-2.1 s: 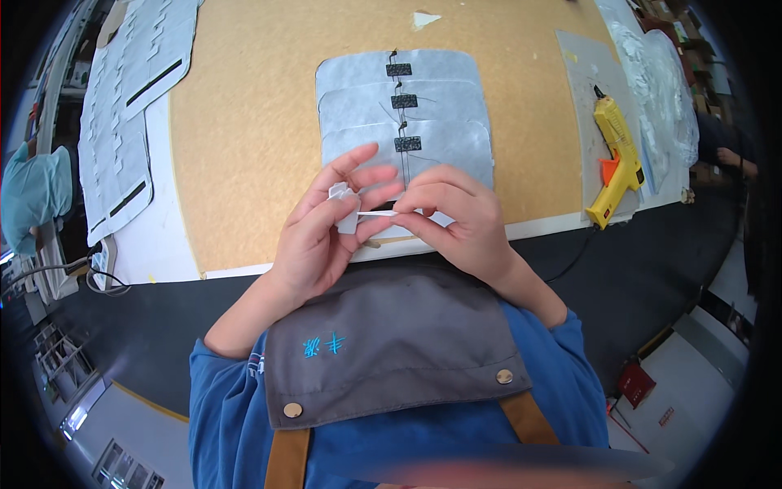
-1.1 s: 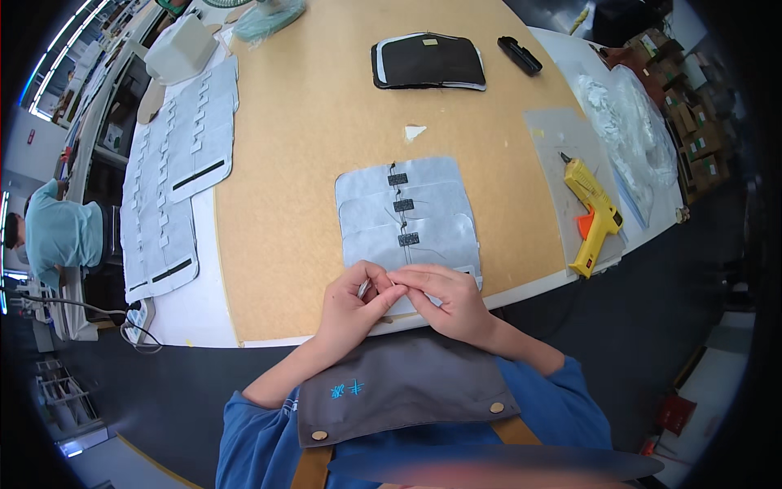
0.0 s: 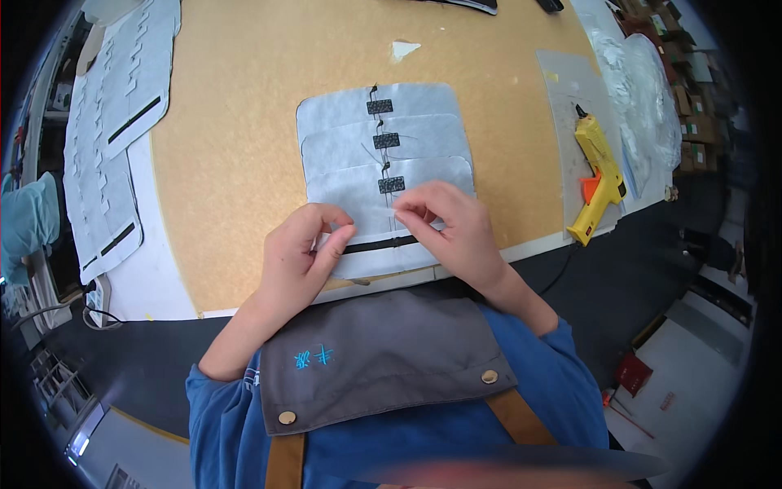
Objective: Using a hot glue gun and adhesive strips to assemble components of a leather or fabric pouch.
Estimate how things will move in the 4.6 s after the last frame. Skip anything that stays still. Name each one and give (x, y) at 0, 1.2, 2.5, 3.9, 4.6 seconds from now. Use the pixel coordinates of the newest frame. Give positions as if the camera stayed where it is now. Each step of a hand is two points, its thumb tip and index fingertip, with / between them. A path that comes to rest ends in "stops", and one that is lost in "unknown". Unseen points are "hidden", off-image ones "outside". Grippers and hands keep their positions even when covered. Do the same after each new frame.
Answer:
yellow hot glue gun: (602, 167) (602, 167) (602, 167) (615, 174) (624, 177)
small white rectangular patch: (384, 213) (391, 184) stops
left hand: (351, 229)/(346, 224) (365, 221)/(386, 191) (362, 214)/(383, 187) (319, 203)/(326, 199) (326, 203)/(321, 198)
right hand: (403, 215)/(405, 207) (410, 221)/(401, 192) (402, 216)/(399, 183) (587, 205)/(602, 200) (587, 242)/(594, 174)

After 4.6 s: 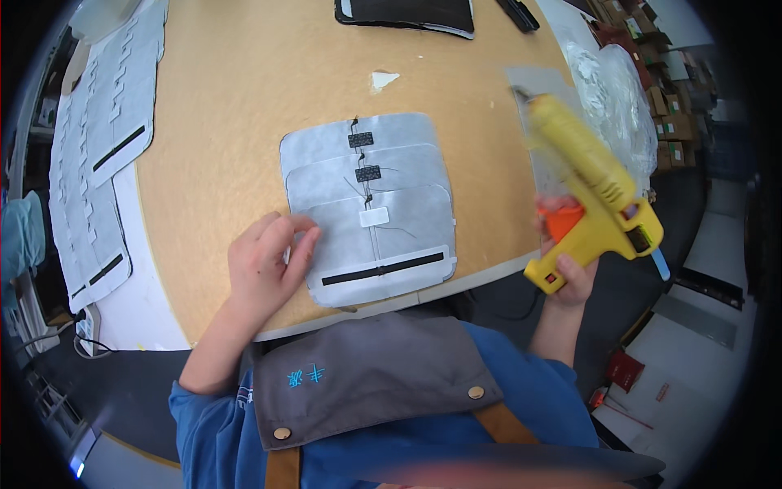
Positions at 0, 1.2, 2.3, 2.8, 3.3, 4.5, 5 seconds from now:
yellow hot glue gun: (599, 196) (467, 212) (478, 204) (463, 201) (473, 209) (477, 201) (459, 196)
left hand: (311, 235)/(306, 231) (310, 221)/(304, 191) stops
right hand: (564, 260)/(570, 193) (475, 271)/(471, 210) (484, 259)/(476, 212) (473, 257)/(466, 206) (481, 266)/(473, 216) (485, 259)/(479, 212) (473, 256)/(463, 213)

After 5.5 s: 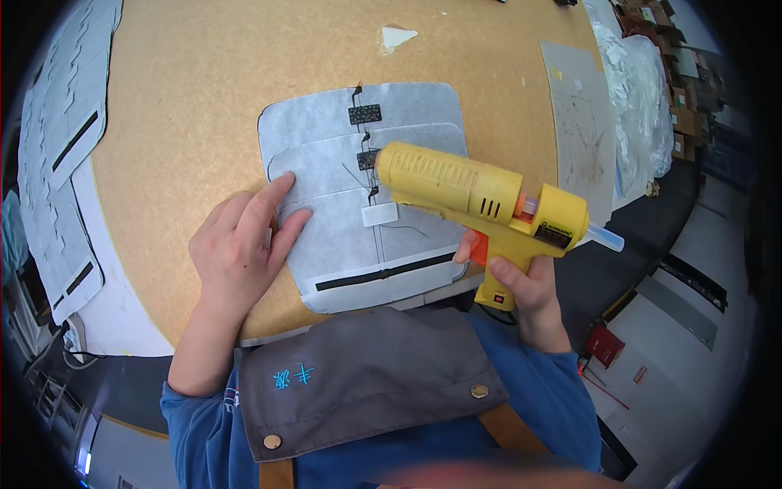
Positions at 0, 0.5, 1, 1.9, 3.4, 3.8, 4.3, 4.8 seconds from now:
yellow hot glue gun: (489, 208) (508, 218) (509, 211) (492, 210) (598, 173) stops
small white rectangular patch: hidden hidden hidden hidden (369, 266) (397, 199) (371, 160) (375, 158)
bunch of white patches: hidden hidden hidden hidden (339, 276) (304, 224) hidden hidden
left hand: (299, 213)/(288, 181) (295, 211)/(288, 178) (294, 213)/(288, 178) (303, 212)/(291, 182) (353, 289)/(377, 220) (325, 242)/(352, 199) (329, 192)/(343, 168) (334, 192)/(364, 160)
right hand: (491, 265)/(481, 212) (502, 273)/(501, 218) (502, 269)/(501, 211) (491, 267)/(485, 213) (392, 264)/(398, 241) (409, 218)/(424, 213) (385, 170)/(405, 169) (406, 183)/(422, 159)

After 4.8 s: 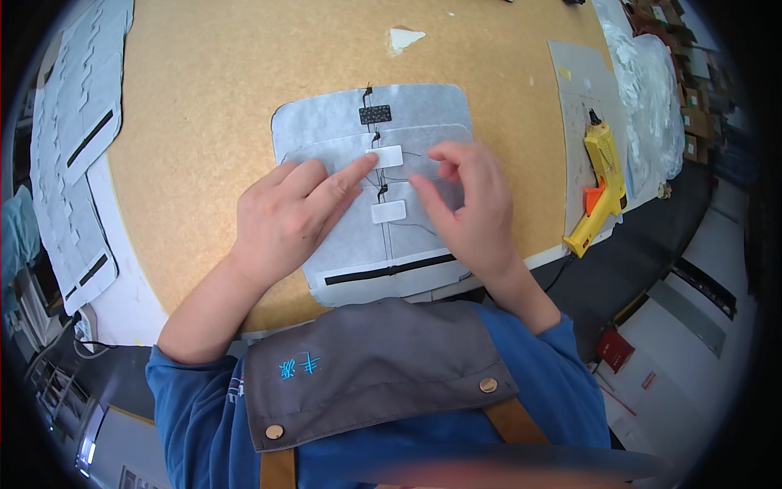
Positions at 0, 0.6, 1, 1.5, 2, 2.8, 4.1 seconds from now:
yellow hot glue gun: (607, 172) (607, 172) (607, 172) (607, 172) (607, 172) (598, 177) (547, 181)
left hand: (345, 190)/(373, 159) (338, 195)/(369, 166) (341, 192)/(373, 161) (342, 190)/(375, 157) (342, 192)/(376, 160) (265, 163)/(290, 135) (303, 164)/(306, 143)
right hand: (415, 181)/(431, 158) (402, 208)/(396, 170) (401, 205)/(399, 160) (401, 204)/(395, 164) (403, 201)/(402, 153) (574, 206)/(594, 212) (539, 246)/(538, 177)

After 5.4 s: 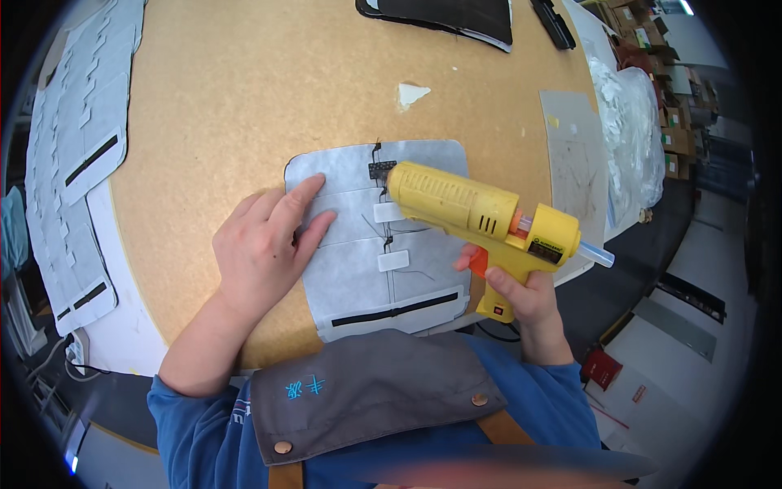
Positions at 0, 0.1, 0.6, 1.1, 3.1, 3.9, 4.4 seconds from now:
yellow hot glue gun: (489, 225) (493, 221) (501, 216) (506, 223) (500, 216) stops

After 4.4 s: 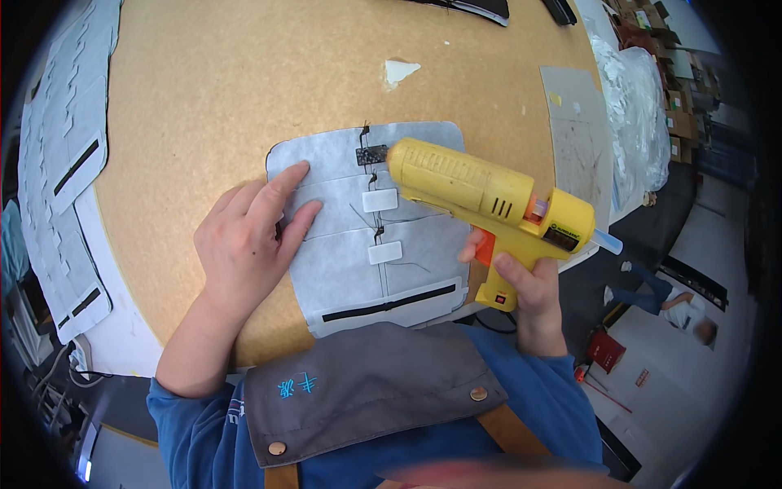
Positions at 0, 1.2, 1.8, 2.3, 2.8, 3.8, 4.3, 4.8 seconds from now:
yellow hot glue gun: (500, 207) hidden (492, 202) (613, 180) (604, 189) (609, 192) stops
small white rectangular patch: hidden hidden hidden hidden hidden hidden (388, 255) (383, 198)
bunch of white patches: hidden hidden hidden (269, 239) (292, 275) (301, 248) (329, 253) (304, 225)
left hand: (309, 207)/(303, 173) (310, 205)/(303, 170) (308, 206)/(301, 169) (259, 269)/(286, 161) (315, 263)/(316, 214) (338, 238)/(347, 236) (382, 259)/(365, 246) (324, 232)/(308, 233)

